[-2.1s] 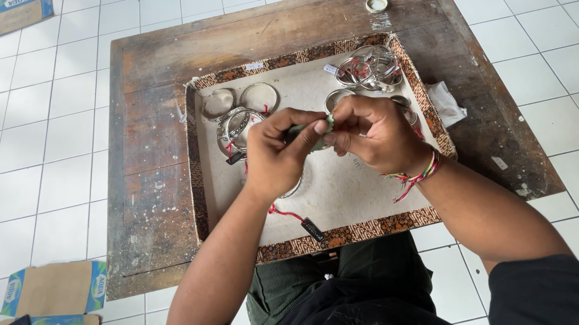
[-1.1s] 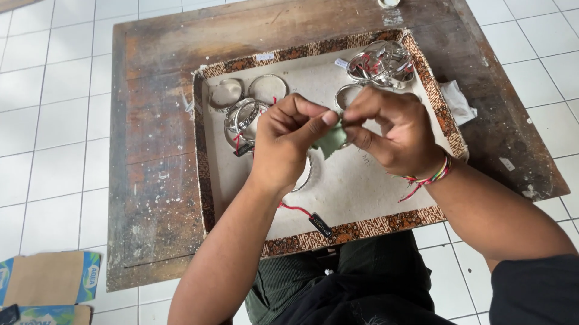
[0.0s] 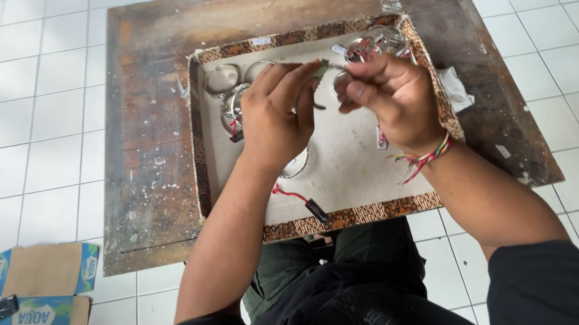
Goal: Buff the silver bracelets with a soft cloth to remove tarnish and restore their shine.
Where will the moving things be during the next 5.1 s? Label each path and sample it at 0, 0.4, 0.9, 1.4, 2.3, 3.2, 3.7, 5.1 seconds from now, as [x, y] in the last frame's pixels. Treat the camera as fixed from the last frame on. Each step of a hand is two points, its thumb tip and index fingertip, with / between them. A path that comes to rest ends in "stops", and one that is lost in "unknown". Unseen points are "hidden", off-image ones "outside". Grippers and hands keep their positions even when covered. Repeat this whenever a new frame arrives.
green polishing cloth: [318, 72] [306, 86] [308, 84] [328, 96] [325, 121] [334, 117] [330, 125] [326, 126]
silver cuff bracelet: [331, 79] [330, 80] [326, 81] [333, 93] [337, 106] [347, 117] [337, 129] [329, 134]
left hand: [309, 78]/[319, 63] [310, 83]/[306, 85] [301, 86]/[309, 76] [317, 95]/[329, 90] [316, 112]/[321, 121] [329, 108]/[328, 125] [327, 113]/[327, 132] [324, 113]/[326, 132]
right hand: [350, 89]/[348, 74] [351, 88]/[348, 71] [344, 90]/[342, 75] [337, 108]/[335, 96] [351, 105]/[346, 99] [353, 105]/[349, 105] [335, 122]/[339, 124] [329, 117]/[333, 121]

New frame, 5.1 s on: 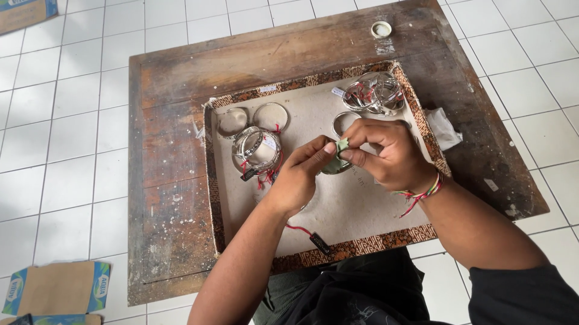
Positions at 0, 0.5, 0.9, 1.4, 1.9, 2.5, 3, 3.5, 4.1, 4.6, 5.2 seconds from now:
silver cuff bracelet: [340, 166] [355, 152] [356, 152] [337, 169] [353, 156] [341, 168] [349, 158] [335, 172] [348, 154] [338, 162] [336, 160]
right hand: [340, 150]/[344, 154] [355, 136]/[354, 138] [358, 135]/[360, 138] [339, 153]/[344, 157] [356, 136]/[356, 138] [342, 153]/[349, 157] [357, 140]/[358, 142] [338, 154]/[344, 159] [351, 135]/[351, 139] [342, 146]/[343, 150] [338, 147]/[341, 149]

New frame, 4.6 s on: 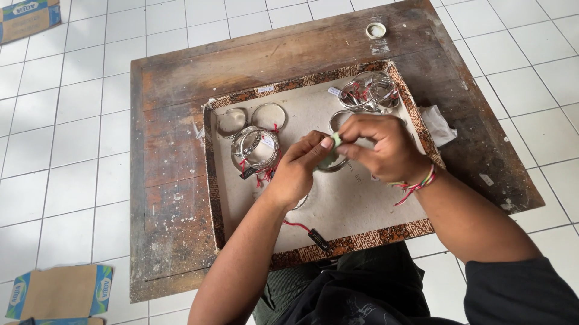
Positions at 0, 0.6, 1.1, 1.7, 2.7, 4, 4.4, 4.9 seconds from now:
green polishing cloth: [330, 152] [329, 150] [329, 146] [330, 149] [332, 146] [325, 137] [336, 146] [325, 135]
silver cuff bracelet: [335, 161] [333, 158] [341, 149] [336, 157] [336, 156] [336, 144] [352, 142] [339, 123]
left hand: [332, 140]/[330, 159] [331, 140]/[329, 159] [323, 137]/[321, 158] [328, 138]/[325, 159] [329, 138]/[323, 161] [314, 126]/[320, 149] [329, 134]/[331, 159] [323, 128]/[331, 135]
right hand: [338, 144]/[339, 149] [334, 146]/[337, 147] [345, 133]/[344, 135] [339, 140]/[339, 144] [340, 142]/[342, 142] [343, 129]/[343, 122] [350, 123]/[353, 120] [335, 148]/[340, 124]

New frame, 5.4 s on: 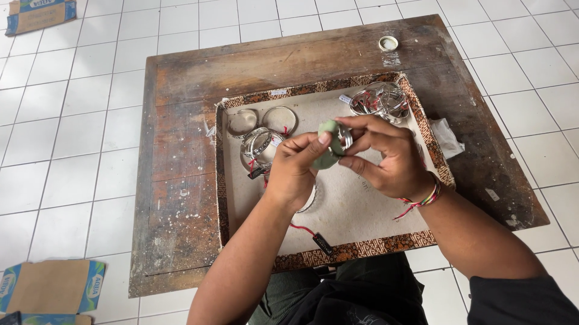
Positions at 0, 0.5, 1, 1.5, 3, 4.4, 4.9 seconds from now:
green polishing cloth: [328, 144] [333, 139] [334, 144] [336, 146] [325, 148] [323, 146] [320, 154]
silver cuff bracelet: [344, 138] [343, 126] [343, 121] [340, 123] [338, 146] [334, 150] [331, 162]
left hand: [328, 136]/[333, 142] [343, 140]/[344, 143] [337, 135]/[340, 140] [344, 138]/[344, 145] [327, 127]/[333, 144] [329, 134]/[328, 142] [327, 140]/[326, 149]
right hand: [339, 157]/[346, 155] [338, 147]/[348, 140] [346, 139]/[351, 134] [340, 141]/[348, 139] [332, 163]/[341, 157] [331, 166]/[340, 161] [329, 172]/[340, 165]

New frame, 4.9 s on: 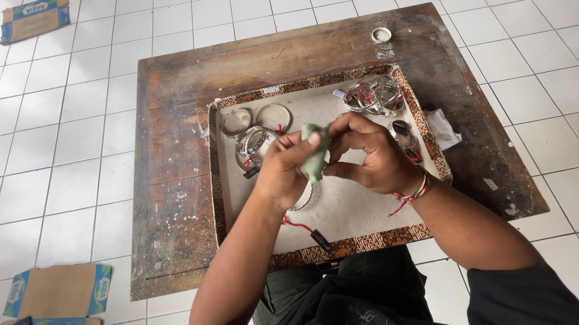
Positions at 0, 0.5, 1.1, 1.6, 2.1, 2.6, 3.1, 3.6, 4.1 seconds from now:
green polishing cloth: [314, 152] [323, 152] [326, 142] [325, 144] [317, 138] [320, 136] [318, 127] stops
silver cuff bracelet: [325, 159] [336, 152] hidden hidden hidden hidden [337, 124] [332, 127] [327, 134]
left hand: [320, 137]/[320, 146] [331, 140]/[330, 145] [313, 130]/[315, 146] [322, 129]/[318, 151] [300, 124]/[308, 143] [303, 126]/[309, 143] [308, 120]/[319, 140] [311, 123]/[308, 146] [308, 123]/[303, 143]
right hand: [322, 169]/[334, 162] [330, 168]/[339, 162] [326, 160]/[334, 152] [320, 161]/[330, 154] [327, 153]/[329, 143] [329, 152]/[346, 150] [328, 142]/[343, 141] [330, 143]/[325, 131] [328, 151]/[320, 154]

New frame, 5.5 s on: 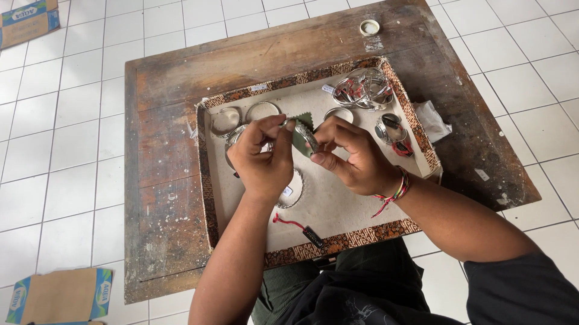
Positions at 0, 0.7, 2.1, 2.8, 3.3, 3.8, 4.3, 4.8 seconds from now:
green polishing cloth: [302, 132] [318, 154] [334, 178] [329, 165] [331, 159] [335, 154] [337, 163] [339, 169]
silver cuff bracelet: [305, 136] [326, 148] [345, 162] [340, 164] [337, 159] [336, 149] [337, 160] [338, 162]
left hand: [288, 122]/[284, 115] [313, 135]/[293, 117] [338, 160]/[330, 136] [327, 149]/[327, 143] [335, 149]/[336, 149] [331, 151]/[334, 158] [331, 145]/[336, 152] [329, 150]/[333, 154]
right hand: [314, 155]/[312, 146] [316, 181]/[310, 121] [328, 138]/[328, 133] [326, 140]/[328, 142] [328, 141]/[329, 139] [338, 122]/[338, 123] [332, 137]/[334, 140] [333, 138]/[338, 142]

